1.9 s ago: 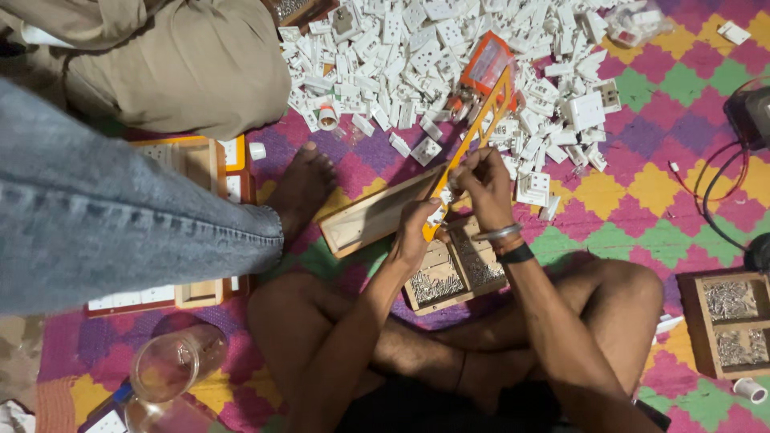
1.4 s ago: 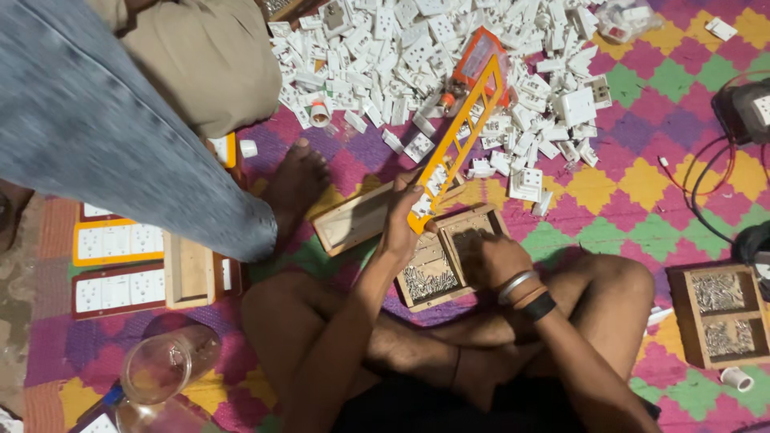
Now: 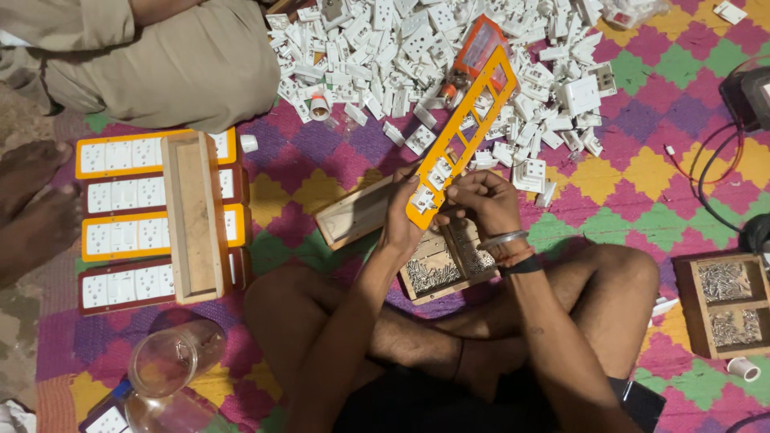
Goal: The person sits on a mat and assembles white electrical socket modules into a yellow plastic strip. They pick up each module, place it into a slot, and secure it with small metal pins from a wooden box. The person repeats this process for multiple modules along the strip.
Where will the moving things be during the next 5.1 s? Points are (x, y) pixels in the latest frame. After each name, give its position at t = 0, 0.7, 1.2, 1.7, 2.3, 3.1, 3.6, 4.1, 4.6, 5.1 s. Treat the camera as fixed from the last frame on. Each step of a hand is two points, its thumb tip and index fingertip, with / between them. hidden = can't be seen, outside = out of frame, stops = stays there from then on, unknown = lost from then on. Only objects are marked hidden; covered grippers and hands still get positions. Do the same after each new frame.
yellow plastic switchboard strip: (462, 137) (461, 132) (460, 132) (455, 135) (445, 132) (452, 145) (453, 146) (459, 146) (459, 146) (456, 152)
left hand: (413, 176)/(423, 168) (411, 175)/(428, 168) (410, 175)/(424, 166) (404, 176)/(433, 172) (393, 170)/(420, 166) (411, 177)/(417, 167) (415, 177)/(420, 168) (420, 177)/(425, 172) stops
right hand: (456, 190)/(460, 183) (454, 184)/(458, 181) (455, 184)/(459, 182) (449, 187)/(450, 183) (454, 215)/(442, 187) (475, 261)/(475, 253) (473, 255)/(471, 251) (447, 180)/(448, 170) (440, 177)/(441, 171) (436, 180)/(441, 177)

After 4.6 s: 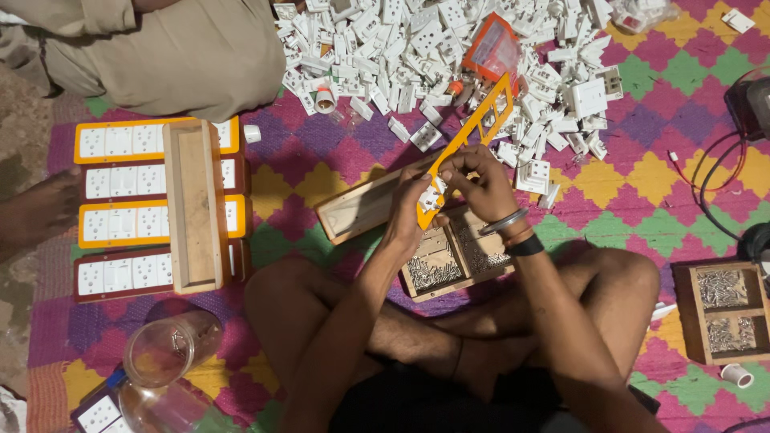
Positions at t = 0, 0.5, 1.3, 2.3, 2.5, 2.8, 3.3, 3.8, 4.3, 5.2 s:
yellow plastic switchboard strip: (464, 144) (461, 150) (467, 146) (480, 141) (491, 141) (461, 139) (410, 119) (367, 107) (386, 118) (458, 156)
left hand: (426, 174)/(429, 174) (426, 176)/(429, 175) (432, 179)/(437, 176) (448, 189)/(446, 178) (454, 217)/(450, 180) (412, 196)/(382, 145) (375, 180)/(345, 149) (349, 175)/(311, 147) (364, 179)/(326, 149) (414, 208)/(395, 153)
right hand: (444, 174)/(445, 168) (440, 178)/(445, 175) (451, 168)/(461, 172) (474, 159)/(475, 167) (497, 146)/(486, 162) (456, 173)/(448, 186) (506, 134)/(505, 121) (469, 76)/(461, 54) (426, 63)/(434, 33) (469, 195)/(467, 190)

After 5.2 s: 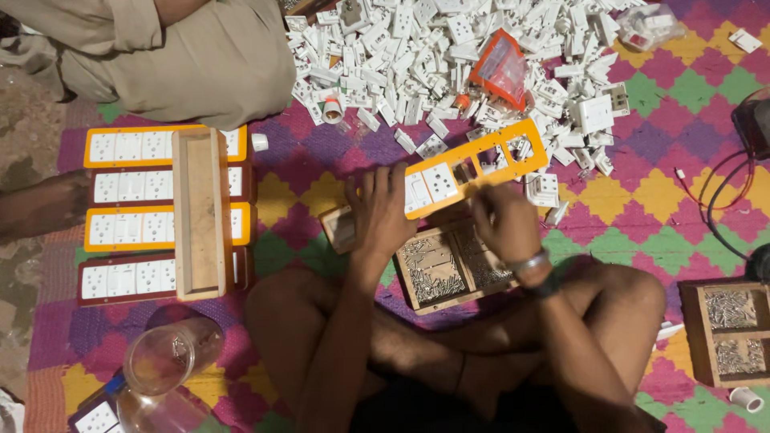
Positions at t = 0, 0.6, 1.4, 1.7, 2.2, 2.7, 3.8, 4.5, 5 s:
right hand: (474, 208)/(472, 202) (463, 269)/(465, 253) (461, 229)/(462, 224) (462, 203)/(457, 195) (455, 193)/(458, 193) (457, 189)/(464, 189) (427, 287)/(418, 263) (444, 255)/(447, 251) (456, 169)/(451, 165)

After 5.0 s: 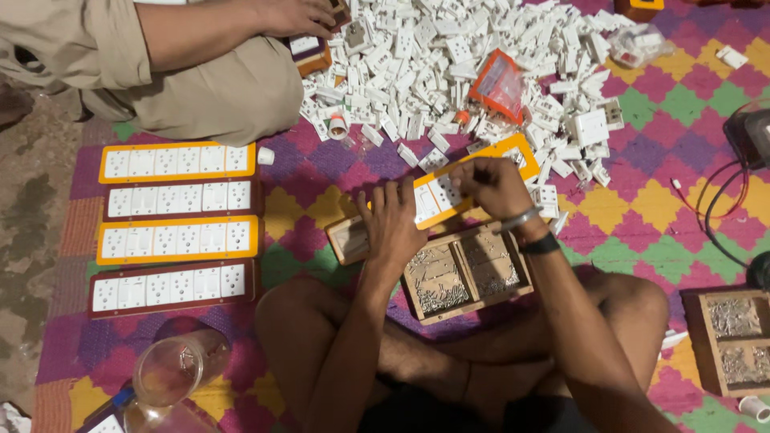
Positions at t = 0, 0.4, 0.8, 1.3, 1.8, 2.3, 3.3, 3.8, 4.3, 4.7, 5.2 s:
yellow plastic switchboard strip: (462, 183) (463, 183) (462, 186) (456, 174) (493, 174) (437, 145) (437, 148) (439, 148) (439, 149) stops
white five-pin socket module: (445, 191) (444, 192) (445, 193) (439, 185) (467, 192) (433, 167) (434, 168) (437, 168) stops
left hand: (426, 229)/(407, 178) (424, 230)/(406, 177) (421, 228)/(408, 177) (423, 221)/(401, 178) (446, 243)/(467, 202) (420, 212)/(415, 162) (412, 207)/(415, 163) (415, 205)/(416, 161) stops
right hand: (458, 182)/(453, 178) (455, 182)/(448, 176) (450, 181)/(445, 174) (472, 168)/(483, 176) (501, 174)/(496, 180) (450, 299)/(449, 287) (486, 286)/(483, 276) (479, 281)/(479, 274) (476, 278)/(471, 269) (475, 278)/(472, 269) (492, 219)/(489, 221)

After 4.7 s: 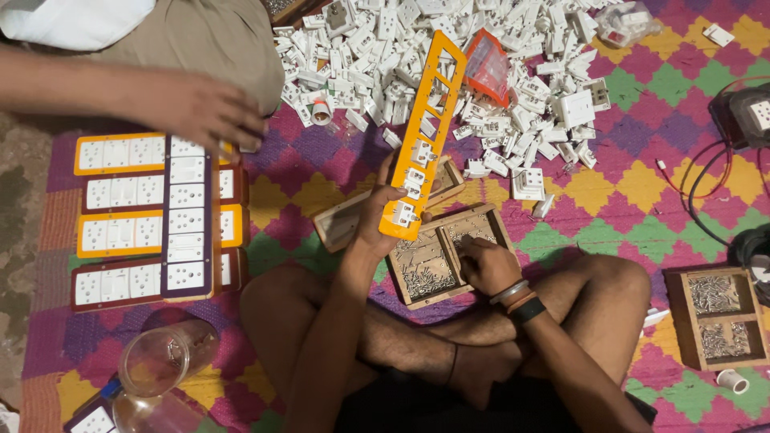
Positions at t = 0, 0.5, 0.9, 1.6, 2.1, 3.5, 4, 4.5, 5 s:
yellow plastic switchboard strip: (425, 135) (430, 135) (429, 137) (420, 141) (422, 141) (415, 152) (410, 145) (419, 144) (423, 143)
left hand: (401, 192)/(403, 147) (402, 192)/(407, 150) (400, 193)/(405, 150) (393, 190)/(416, 172) (391, 189)/(423, 172) (384, 193)/(411, 173) (383, 188)/(412, 170) (389, 194)/(418, 167) (396, 195)/(409, 161)
right hand: (464, 263)/(461, 254) (480, 204)/(477, 205) (450, 163)/(445, 161) (437, 162)/(436, 153) (437, 165)/(439, 156) (427, 172)/(430, 165) (426, 187)/(426, 172) (436, 168)/(439, 154) (439, 167)/(440, 157)

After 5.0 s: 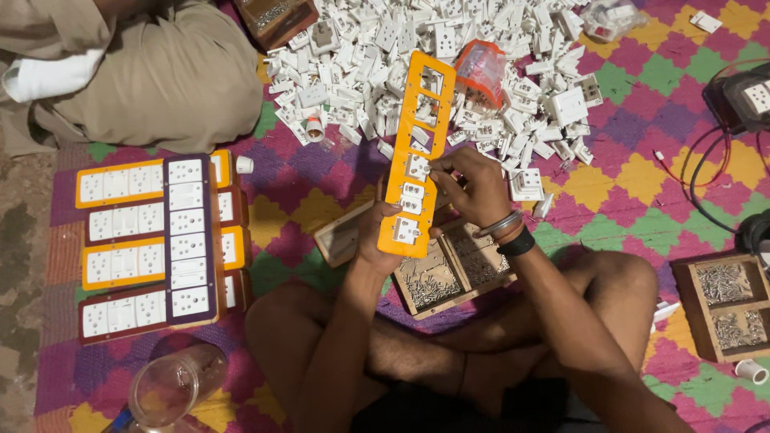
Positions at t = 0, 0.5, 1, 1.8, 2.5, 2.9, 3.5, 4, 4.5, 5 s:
yellow plastic switchboard strip: (417, 153) (420, 152) (424, 155) (416, 155) (417, 153) (417, 155) (421, 157) (424, 157) (437, 160) (437, 160)
white five-pin socket module: (417, 167) (421, 167) (424, 170) (416, 165) (417, 165) (419, 169) (423, 170) (427, 170) (436, 177) (434, 180)
left hand: (394, 206)/(405, 171) (400, 210)/(398, 168) (399, 211)/(405, 171) (393, 203)/(422, 184) (396, 206)/(398, 166) (400, 207)/(399, 166) (403, 208)/(402, 164) (410, 209)/(403, 166) (418, 214)/(418, 170) (420, 216)/(421, 171)
right hand: (435, 176)/(436, 165) (437, 177)/(441, 168) (437, 183)/(446, 169) (452, 193)/(439, 176) (431, 284)/(425, 269) (437, 291)/(433, 283) (481, 275)/(485, 272) (484, 268)/(494, 263) (443, 174)/(439, 169) (437, 172)/(434, 168)

